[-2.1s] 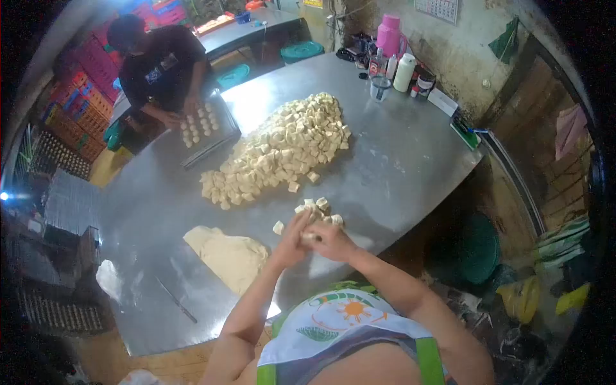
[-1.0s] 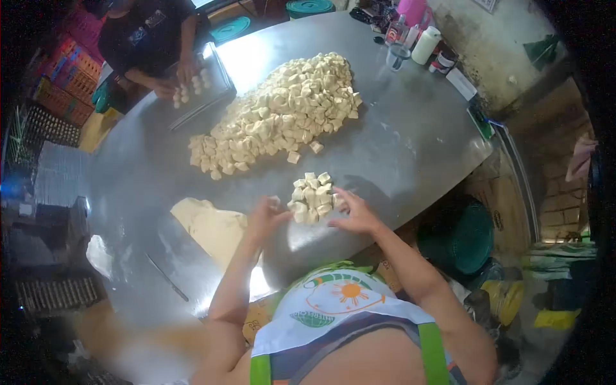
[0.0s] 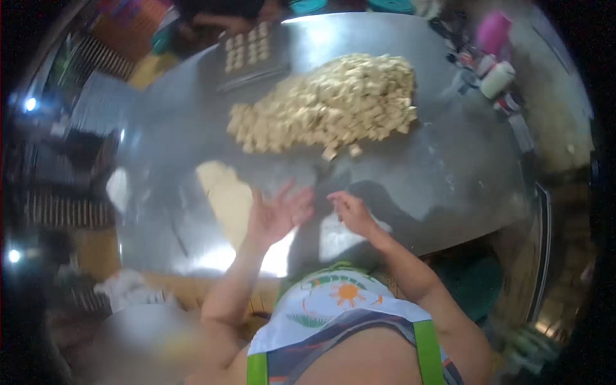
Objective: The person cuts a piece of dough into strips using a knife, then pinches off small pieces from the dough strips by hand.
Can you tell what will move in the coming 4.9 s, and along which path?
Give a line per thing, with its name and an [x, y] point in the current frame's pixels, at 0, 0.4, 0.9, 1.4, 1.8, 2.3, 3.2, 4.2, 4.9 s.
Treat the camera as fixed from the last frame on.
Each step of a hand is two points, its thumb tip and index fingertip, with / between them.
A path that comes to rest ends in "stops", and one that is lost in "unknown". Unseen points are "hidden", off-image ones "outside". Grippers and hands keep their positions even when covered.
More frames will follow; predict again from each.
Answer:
long knife: [177, 237] [177, 237] [177, 237] [177, 237] [177, 237] [177, 237] [177, 237] [177, 237] [204, 226]
small scrap of dough: [334, 199] [323, 211] [297, 254] [311, 244] [332, 260] [327, 253] [318, 237] [172, 263] [198, 279]
left hand: [258, 188]/[297, 183] [285, 275]/[302, 243] [223, 327]/[230, 318] [228, 317]/[233, 306] [234, 314]/[238, 302] [233, 302]/[236, 291] [244, 305]/[245, 295] [172, 265]/[180, 264] [196, 280]/[199, 277]
right hand: [335, 206]/[330, 203] [321, 214]/[315, 208] [296, 258]/[293, 254] [306, 248]/[302, 243] [327, 262]/[323, 257] [323, 256]/[319, 249] [314, 240]/[312, 232] [173, 268]/[172, 256] [219, 243]/[223, 239]

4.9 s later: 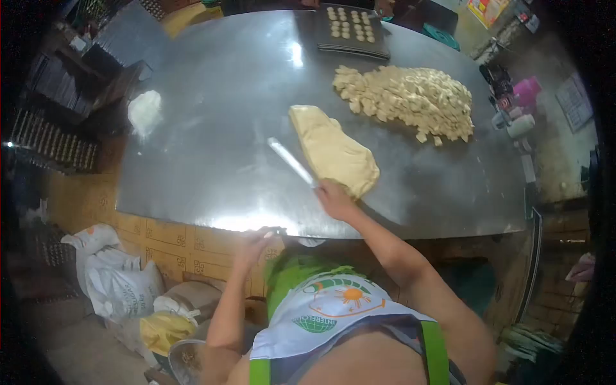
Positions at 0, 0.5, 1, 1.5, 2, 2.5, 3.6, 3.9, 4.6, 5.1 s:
long knife: [298, 167] [372, 188] [303, 113] [345, 212] [341, 157] [323, 141] [342, 156] [380, 238] [409, 194] [337, 121]
large slab of dough: [334, 154] [334, 154] [334, 154] [334, 154] [334, 154] [334, 154] [334, 154] [334, 154] [334, 154] [335, 167]
small scrap of dough: [269, 234] hidden hidden hidden hidden hidden [326, 203] hidden hidden hidden
left hand: [270, 234]/[269, 232] [342, 214]/[337, 216] [306, 221]/[309, 213] [322, 208]/[321, 197] [308, 234]/[312, 216] [306, 214]/[312, 197] [314, 214]/[320, 199] [357, 218]/[356, 206] [380, 146]/[375, 126] [333, 131]/[333, 132]
right hand: [319, 190]/[320, 187] [380, 224]/[380, 221] [310, 134]/[307, 112] [359, 250]/[351, 222] [355, 193]/[349, 167] [344, 180]/[339, 154] [357, 186]/[351, 159] [401, 276]/[396, 250] [409, 229]/[414, 208] [349, 147]/[344, 128]

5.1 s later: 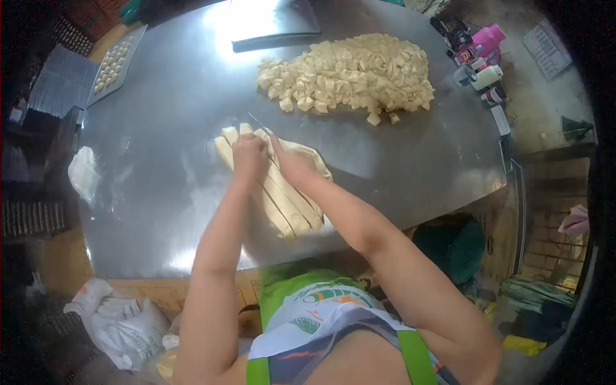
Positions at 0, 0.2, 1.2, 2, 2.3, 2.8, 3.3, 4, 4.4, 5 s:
long knife: [267, 132] [304, 180] [293, 149] [450, 180] [474, 151] [485, 122] stops
strip of dough: hidden hidden hidden [321, 207] [379, 182] [386, 155] [382, 187] [417, 189] [432, 202] [418, 205]
left hand: [264, 146]/[264, 147] [261, 146]/[260, 142] [293, 158]/[292, 156] [334, 168]/[329, 164] [384, 190]/[380, 166] [391, 160]/[389, 158] [331, 121]/[338, 130] [411, 192]/[411, 183] [433, 205]/[436, 199] [420, 209]/[421, 204]
right hand: [287, 159]/[277, 138] [332, 211]/[319, 189] [319, 177]/[306, 152] [448, 202]/[457, 191] [473, 161]/[479, 156] [441, 166]/[437, 149] [415, 229]/[409, 219] [425, 195]/[424, 181] [407, 180]/[410, 172] [404, 181]/[407, 176]

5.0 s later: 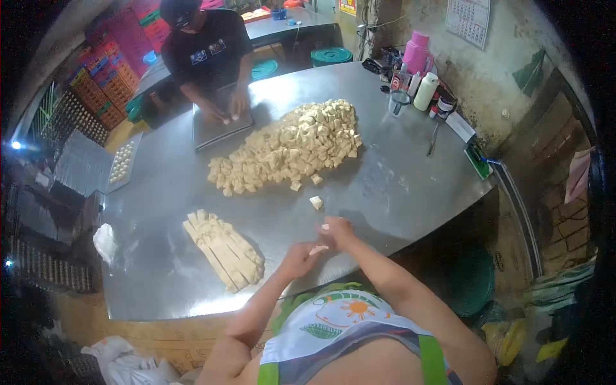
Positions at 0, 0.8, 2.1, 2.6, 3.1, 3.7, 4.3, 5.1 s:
strip of dough: [318, 249] [305, 240] [313, 237] [309, 232] [335, 242] hidden hidden hidden
handful of dough pieces: [316, 202] [316, 202] [316, 202] [316, 202] [316, 202] [295, 177] [298, 190] [298, 190]
strip of dough: hidden hidden hidden hidden hidden hidden [265, 223] [305, 243]
left hand: [320, 252]/[324, 248] [307, 242]/[308, 227] [309, 237]/[309, 215] [315, 247]/[320, 234] [337, 242]/[338, 239] [295, 188]/[282, 177] [284, 215]/[280, 205] [293, 260]/[285, 249]
right hand: [320, 232]/[327, 227] [311, 237]/[314, 224] [309, 240]/[310, 228] [321, 227]/[324, 218] [325, 224]/[331, 220] [306, 193]/[312, 166] [336, 240]/[334, 230] [324, 230]/[326, 225]

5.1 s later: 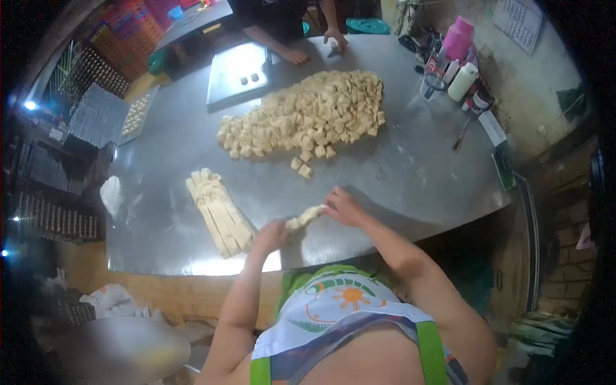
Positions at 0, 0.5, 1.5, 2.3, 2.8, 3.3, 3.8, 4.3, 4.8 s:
strip of dough: [304, 218] [293, 217] [320, 215] [305, 233] [306, 216] [305, 217] [319, 231] [308, 211] [304, 207]
left hand: [289, 235]/[284, 221] [314, 223]/[320, 212] [318, 225]/[323, 219] [321, 241]/[326, 236] [306, 216]/[310, 205] [307, 221]/[314, 217] [319, 231]/[325, 224] [311, 212]/[316, 205] [305, 212]/[310, 194]
right hand: [326, 209]/[329, 204] [295, 203]/[296, 194] [319, 208]/[323, 203] [332, 206]/[340, 199] [306, 220]/[302, 205] [323, 208]/[332, 191] [322, 201]/[332, 193] [304, 205]/[311, 198] [299, 220]/[301, 205]

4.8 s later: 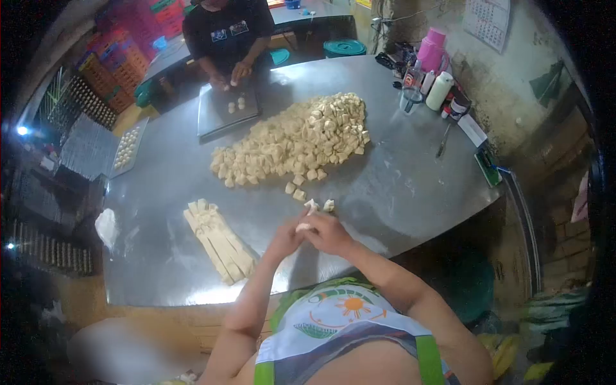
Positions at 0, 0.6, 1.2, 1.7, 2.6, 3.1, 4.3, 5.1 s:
strip of dough: [304, 227] [308, 232] [304, 232] [312, 235] [292, 231] [297, 234] hidden hidden
handful of dough pieces: [320, 206] [320, 206] [320, 206] [320, 206] [320, 206] [320, 206] [271, 149] hidden
left hand: [305, 233]/[308, 215] [302, 228]/[305, 203] [305, 228]/[308, 218] [316, 240]/[319, 227] [293, 236]/[299, 224] [292, 238]/[299, 217] [260, 185]/[250, 172] [291, 218]/[283, 197]
right hand: [301, 240]/[302, 225] [304, 236]/[306, 222] [307, 232]/[308, 219] [324, 218]/[327, 213] [285, 238]/[289, 225] [292, 239]/[296, 224] [296, 168]/[303, 142] [296, 218]/[297, 212]

